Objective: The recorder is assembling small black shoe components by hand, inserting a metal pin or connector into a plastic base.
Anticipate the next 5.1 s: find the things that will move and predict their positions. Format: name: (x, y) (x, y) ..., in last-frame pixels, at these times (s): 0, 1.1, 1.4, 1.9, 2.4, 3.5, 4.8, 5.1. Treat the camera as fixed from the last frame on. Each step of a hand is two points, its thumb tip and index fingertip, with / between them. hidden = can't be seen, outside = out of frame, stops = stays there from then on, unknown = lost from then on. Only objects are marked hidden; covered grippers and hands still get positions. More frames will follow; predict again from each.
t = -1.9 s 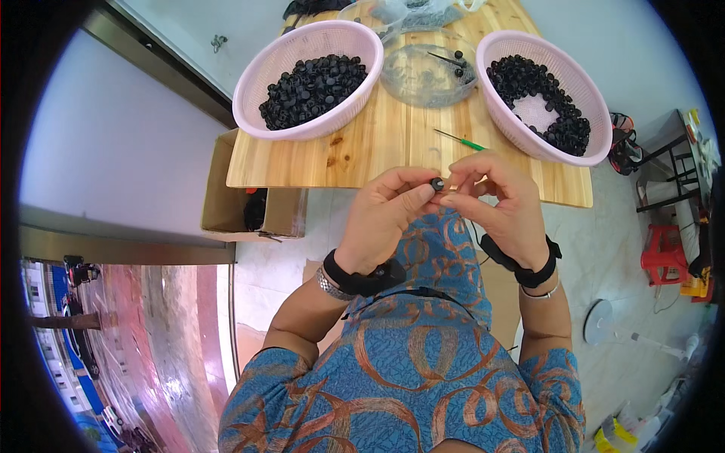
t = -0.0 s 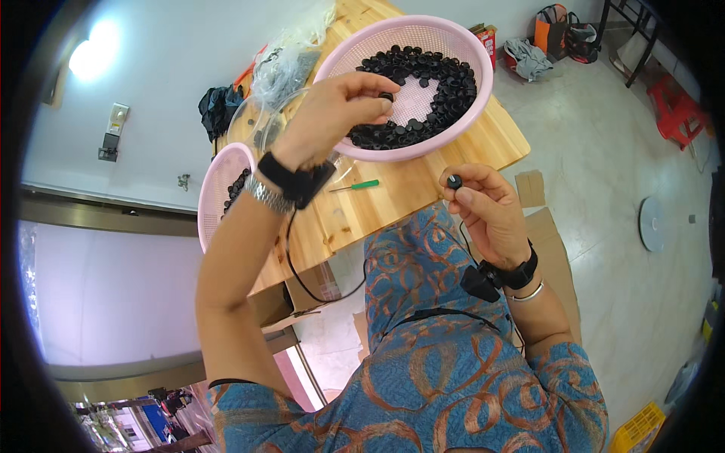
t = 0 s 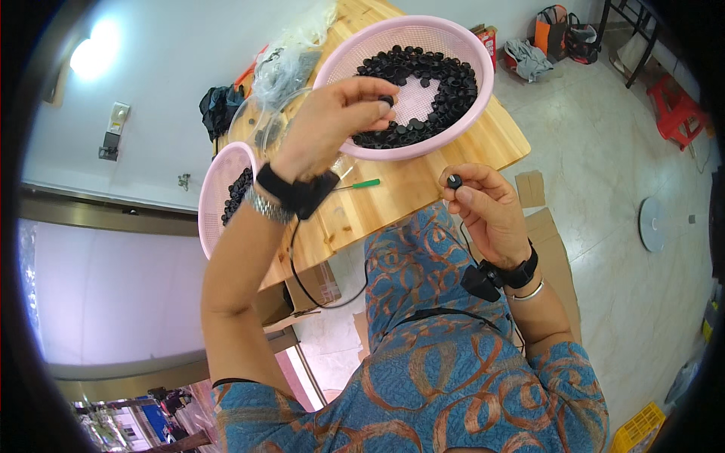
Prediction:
small black plastic base with metal pin: (454, 181) (386, 227) (367, 231) (352, 233) (356, 233) (338, 248) (341, 259) (346, 255)
round black plastic cap: (386, 101) (353, 230) (342, 233) (337, 233) (338, 237) (334, 241) (341, 247) (343, 249)
left hand: (386, 117)/(397, 104) (351, 247)/(346, 219) (338, 246)/(334, 222) (334, 248)/(334, 220) (336, 251)/(336, 223) (330, 254)/(329, 226) (341, 261)/(338, 236) (342, 262)/(337, 237)
right hand: (465, 191)/(457, 167) (394, 234)/(383, 216) (374, 240)/(364, 221) (360, 243)/(351, 224) (361, 242)/(355, 222) (348, 258)/(344, 243) (353, 266)/(350, 250) (357, 263)/(358, 249)

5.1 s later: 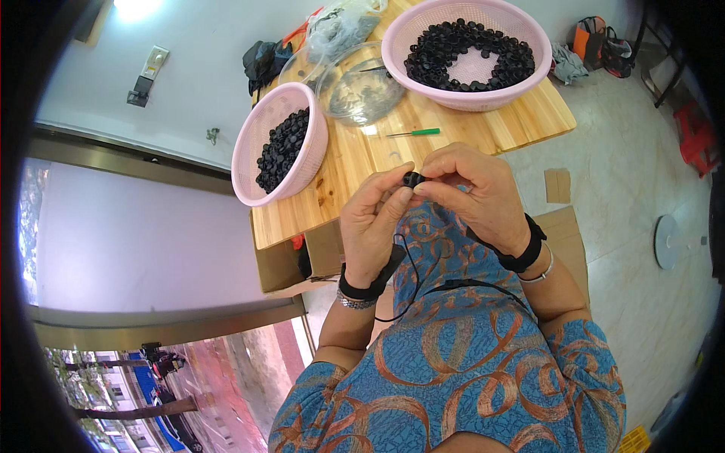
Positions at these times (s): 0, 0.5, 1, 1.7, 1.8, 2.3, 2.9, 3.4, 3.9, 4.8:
small black plastic base with metal pin: (419, 179) (416, 183) (410, 186) (430, 200) (431, 202) (434, 207) (429, 207) (415, 199) (405, 197) hidden
round black plastic cap: (410, 179) (410, 183) (406, 187) (425, 197) (426, 198) (430, 203) (425, 203) (412, 194) (403, 193) hidden
left hand: (409, 191)/(405, 167) (408, 197)/(409, 172) (406, 198)/(408, 175) (428, 213)/(427, 181) (427, 215)/(428, 183) (438, 225)/(432, 186) (430, 220)/(433, 190) (413, 209)/(409, 176) (404, 206)/(405, 179) (271, 168)/(262, 152)
right hand: (429, 189)/(432, 174) (430, 189)/(438, 182) (427, 197)/(422, 184) (434, 210)/(427, 181) (432, 209)/(426, 179) (438, 219)/(431, 185) (433, 216)/(431, 187) (423, 208)/(419, 186) (412, 206)/(413, 190) (423, 187)/(420, 182)

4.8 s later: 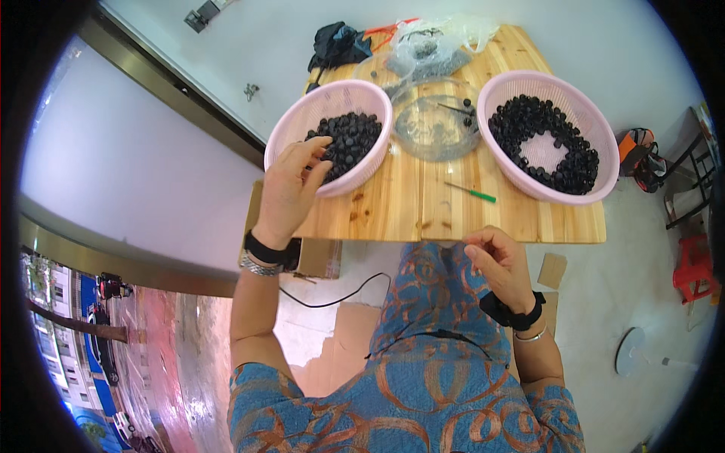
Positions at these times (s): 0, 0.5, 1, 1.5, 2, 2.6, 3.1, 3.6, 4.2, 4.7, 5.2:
small black plastic base: hidden hidden hidden hidden (402, 59) (395, 141) (335, 227) (373, 269) (404, 280) (388, 284) (387, 277)
left hand: (326, 166)/(325, 145) (375, 64)/(377, 61) (385, 89)/(387, 90) (384, 88)/(387, 88) (397, 58)/(405, 58) (393, 145)/(399, 131) (329, 232)/(329, 224) (371, 276)/(370, 265) (400, 285)/(399, 277) (386, 289)/(386, 281) (386, 284)/(384, 275)
right hand: (469, 250)/(467, 243) (472, 233)/(473, 227) (479, 243)/(480, 233) (476, 246)/(478, 234) (474, 240)/(476, 234) (436, 185)/(437, 174) (424, 214)/(424, 207) (390, 243)/(383, 232) (349, 247)/(344, 221) (399, 217)/(398, 195) (418, 195)/(419, 192)

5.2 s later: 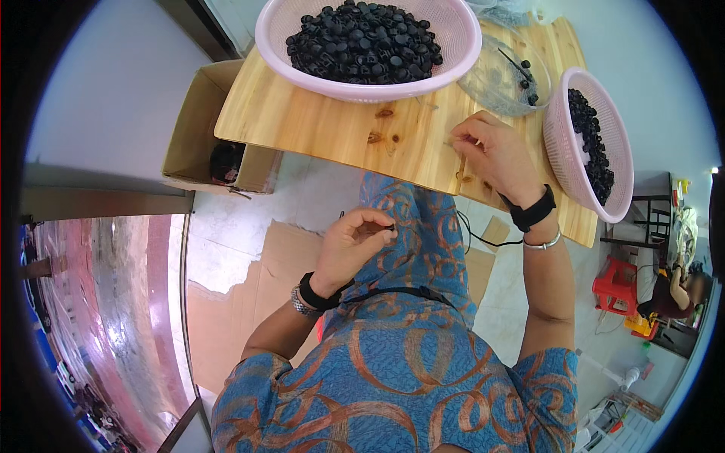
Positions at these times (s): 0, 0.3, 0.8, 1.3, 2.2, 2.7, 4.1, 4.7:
small black plastic base: (392, 228) (395, 222) (443, 202) (479, 225) (498, 239) (517, 217) (596, 247) (607, 257)
tiny metal pin: hidden hidden (458, 200) hidden hidden (519, 213) (596, 245) (607, 256)
left hand: (389, 236)/(388, 224) (392, 231)/(390, 216) (440, 216)/(437, 192) (468, 235)/(479, 215) (489, 250)/(501, 229) (511, 230)/(518, 198) (584, 165)/(578, 156) (578, 154)/(577, 148)
right hand: (464, 141)/(463, 137) (454, 148)/(456, 145) (471, 210)/(470, 204) (490, 237)/(495, 231) (506, 247)/(516, 233) (540, 246)/(546, 231) (594, 255)/(600, 237) (608, 266)/(608, 249)

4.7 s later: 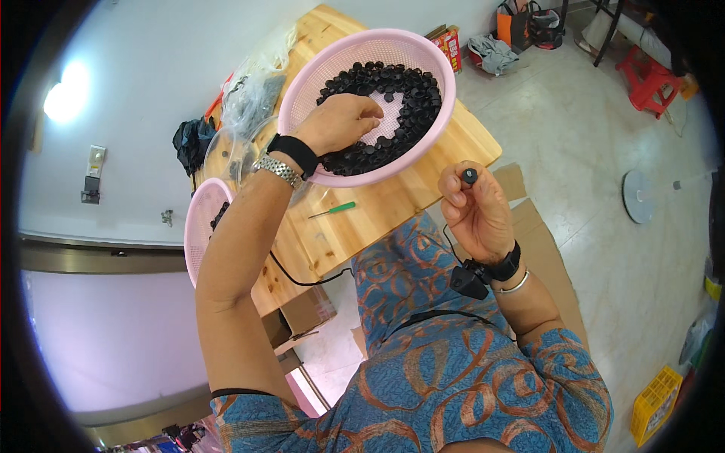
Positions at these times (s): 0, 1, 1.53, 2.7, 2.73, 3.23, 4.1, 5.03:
small black plastic base: (469, 177) (452, 188) (453, 197) (433, 200) (426, 207) (369, 246) (342, 253) (344, 262)
round black plastic cap: hidden hidden hidden (396, 193) (395, 200) (352, 239) (336, 243) (339, 250)
tiny metal pin: (469, 174) (449, 187) (450, 197) (428, 201) (421, 207) hidden hidden hidden
left hand: (373, 124)/(375, 115) (434, 197)/(444, 171) (378, 138)/(384, 128) (386, 203)/(395, 178) (387, 214)/(396, 187) (347, 252)/(342, 220) (325, 254)/(325, 230) (326, 260)/(334, 230)
right hand: (486, 179)/(460, 167) (464, 193)/(444, 177) (454, 207)/(449, 192) (436, 215)/(433, 190) (429, 219)/(427, 194) (371, 257)/(369, 238) (347, 261)/(346, 246) (352, 271)/(357, 256)

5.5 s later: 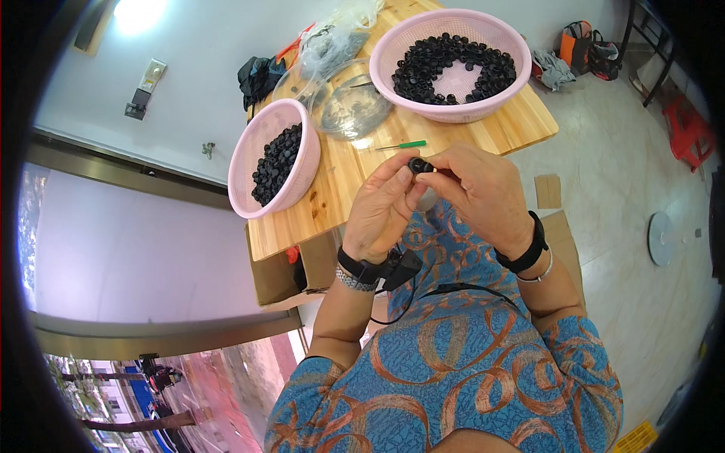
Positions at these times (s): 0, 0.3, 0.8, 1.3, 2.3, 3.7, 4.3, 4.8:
small black plastic base: (427, 168) (427, 170) (429, 177) (420, 176) (416, 178) (424, 193) (428, 195) (360, 171)
round black plastic cap: (416, 165) (418, 166) (421, 175) (413, 174) (409, 177) (418, 194) (423, 197) (355, 170)
left hand: (401, 170)/(414, 150) (403, 172)/(414, 152) (408, 182)/(415, 162) (402, 181)/(410, 163) (404, 189)/(403, 168) (405, 193)/(405, 185) (408, 196)/(411, 191) (343, 179)/(348, 161)
right hand: (430, 180)/(438, 166) (431, 182)/(440, 168) (432, 191)/(448, 181) (425, 191)/(433, 174) (428, 193)/(428, 175) (426, 213)/(417, 183) (432, 210)/(428, 190) (421, 198)/(407, 169)

